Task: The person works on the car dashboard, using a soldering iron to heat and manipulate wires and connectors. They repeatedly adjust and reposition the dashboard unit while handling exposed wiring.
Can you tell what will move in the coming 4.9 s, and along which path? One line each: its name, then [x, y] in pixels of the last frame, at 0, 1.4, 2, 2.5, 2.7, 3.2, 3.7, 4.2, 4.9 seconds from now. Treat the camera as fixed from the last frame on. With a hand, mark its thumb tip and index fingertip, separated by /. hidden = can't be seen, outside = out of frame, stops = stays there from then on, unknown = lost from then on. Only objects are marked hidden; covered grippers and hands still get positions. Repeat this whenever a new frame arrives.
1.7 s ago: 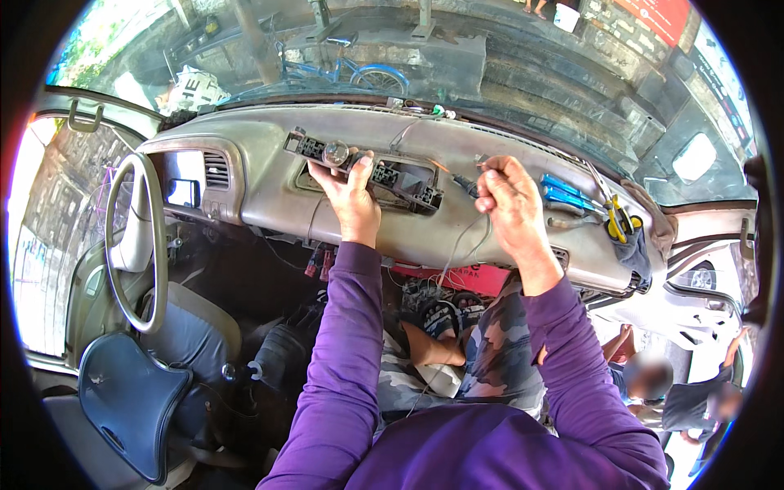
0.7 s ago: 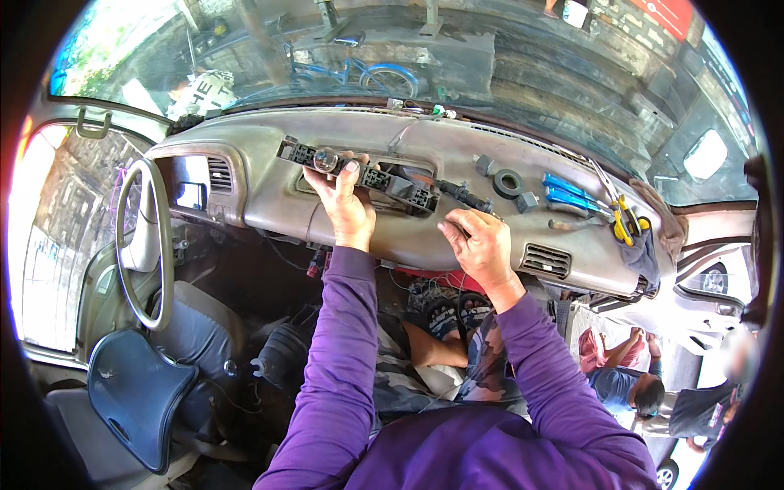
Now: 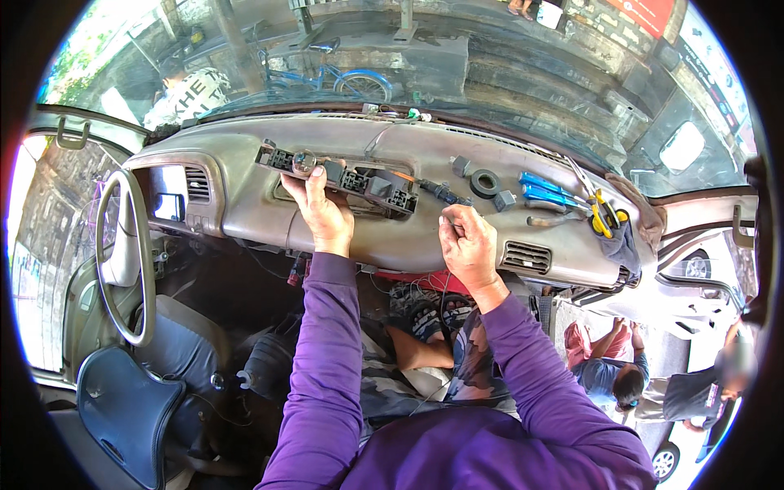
small black cube relay: [462, 165] [451, 153] [384, 168] [372, 168] [369, 167] [371, 169] [369, 167] [370, 172] [363, 164]
thin grey lead wire: [443, 288] [432, 276] [432, 276] [432, 276] [432, 276] [432, 276] [432, 276] [432, 276] [429, 288]
left hand: [320, 170]/[293, 153] [323, 169]/[291, 154] [329, 166]/[296, 152] [335, 162]/[297, 150] [337, 161]/[298, 150] [339, 161]/[298, 152] [339, 158]/[299, 150] [338, 162]/[297, 151] [356, 158]/[288, 157]
right hand: [440, 222]/[445, 215] [443, 168]/[448, 151] [390, 183]/[381, 161] [382, 179]/[377, 152] [377, 185]/[373, 154] [375, 187]/[375, 157] [368, 184]/[369, 159] [366, 188]/[371, 170] [439, 182]/[434, 175]

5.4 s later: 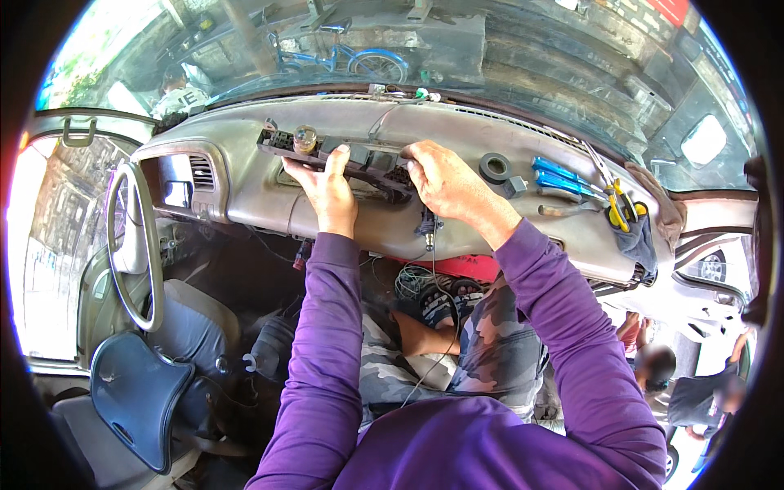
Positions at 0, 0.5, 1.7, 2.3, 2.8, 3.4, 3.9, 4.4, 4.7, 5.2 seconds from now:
thin grey lead wire: [437, 279] [439, 279] [435, 281] [438, 281] [438, 281] [436, 280] [436, 282] [415, 311] stops
left hand: [343, 156]/[289, 138] [343, 151]/[292, 142] [344, 150]/[288, 146] [344, 150]/[289, 141] [346, 149]/[290, 141] [347, 148]/[290, 141] [354, 145]/[293, 139] [342, 145]/[298, 142] [344, 131]/[299, 146] [389, 204]/[369, 171]
right hand: [411, 170]/[417, 162] [405, 171]/[415, 166] [406, 176]/[411, 170] [408, 172]/[413, 166] [406, 171]/[414, 167] [408, 174]/[409, 169] [409, 174]/[416, 167] [438, 169]/[451, 146] [510, 292]/[516, 273] [481, 341]/[484, 325]

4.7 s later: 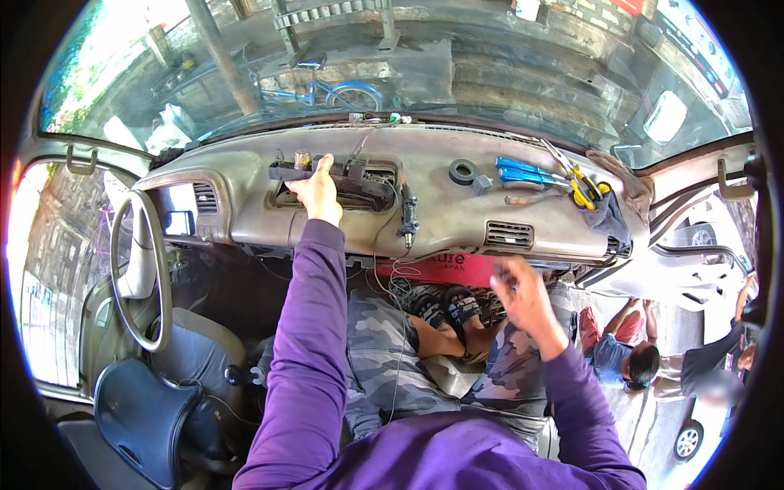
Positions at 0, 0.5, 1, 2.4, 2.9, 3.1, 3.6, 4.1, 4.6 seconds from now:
left hand: [329, 156]/[289, 174] [374, 212]/[354, 187] [383, 398]/[381, 382] [485, 341]/[498, 323] [535, 356]/[543, 347] [528, 349]/[536, 338] [393, 388]/[381, 363] [386, 395]/[383, 356] [490, 278]/[491, 259]
right hand: [491, 280]/[494, 262] [474, 332]/[474, 318] [478, 334]/[479, 325] [575, 428]/[584, 426] [579, 432]/[580, 434] [585, 431]/[581, 432] [585, 430]/[582, 430] [591, 431]/[586, 433] [602, 488]/[593, 489]

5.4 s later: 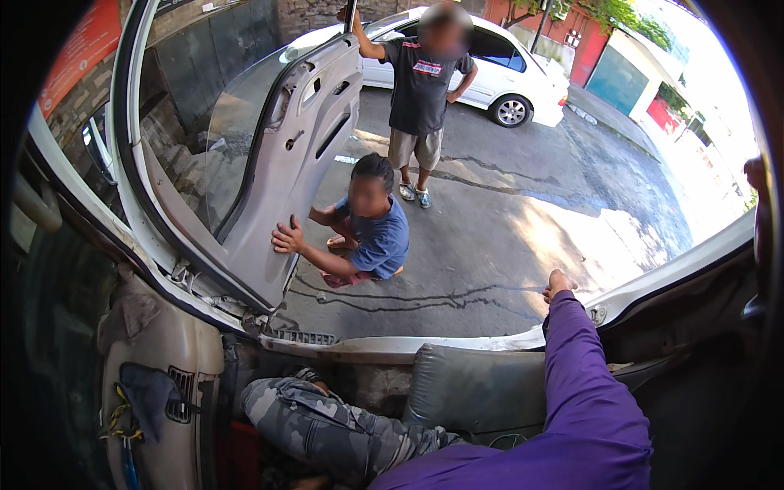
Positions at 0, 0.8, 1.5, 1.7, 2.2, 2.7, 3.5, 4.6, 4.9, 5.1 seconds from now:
right hand: [555, 272]/[566, 286] [516, 271]/[516, 271] [245, 407]/[234, 402] outside outside unknown

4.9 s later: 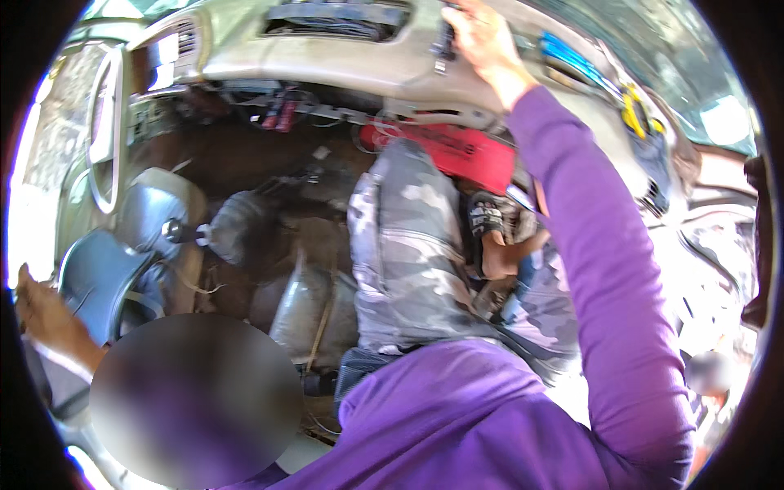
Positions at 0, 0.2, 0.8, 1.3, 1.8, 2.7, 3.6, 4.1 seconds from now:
long black fuse and relay box: [337, 15] [337, 15] [337, 15] [337, 15] [337, 15] [337, 15] [337, 15] [352, 21]
black-handled probe tool with orange shaft: [446, 34] [460, 42] [450, 53] [495, 54] [519, 66] [413, 213] [425, 189] outside
thin grey lead wire: [198, 324] [194, 316] [174, 277] [178, 283] [335, 146] [347, 202] [365, 239] [240, 198]
left hand: [45, 286]/[40, 272] [102, 186]/[101, 183] unknown
right hand: [442, 13]/[440, 3] [458, 23]/[447, 8] [454, 37]/[442, 18] [500, 27]/[501, 3] [519, 41]/[509, 29] [412, 237]/[404, 206] [443, 167]/[392, 150] outside

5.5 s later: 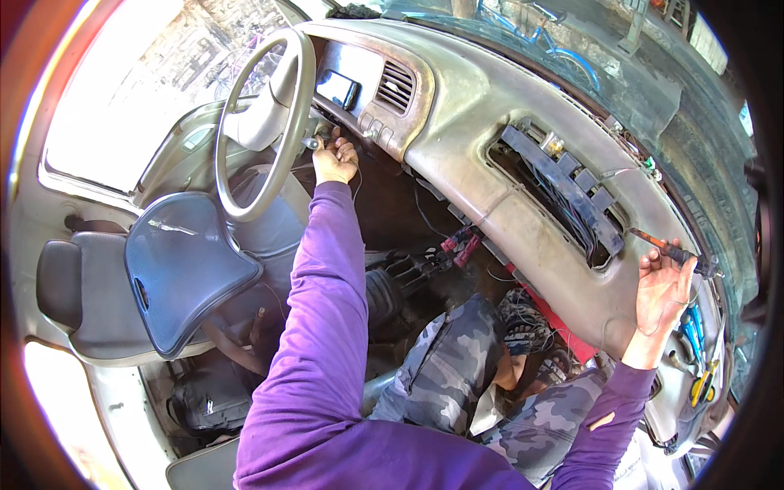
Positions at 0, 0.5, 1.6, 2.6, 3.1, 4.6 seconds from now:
long black fuse and relay box: [564, 186] [564, 186] [564, 186] [551, 177] [547, 179] [551, 187]
small black cube relay: [584, 180] [584, 180] [584, 180] [567, 171] [563, 180] [568, 199]
black-handled probe tool with orange shaft: [674, 252] [676, 251] [671, 249] [668, 241] [672, 244] [648, 266]
left hand: [314, 134]/[335, 128] [322, 125]/[330, 131] [327, 127]/[332, 129] [522, 122]/[495, 110] [496, 112]/[482, 101] [499, 121]/[486, 110]
right hand: [694, 262]/[673, 237] [694, 258]/[673, 236] [689, 255]/[669, 236] [681, 246]/[660, 224] [679, 247]/[660, 230] [628, 261]/[634, 246]

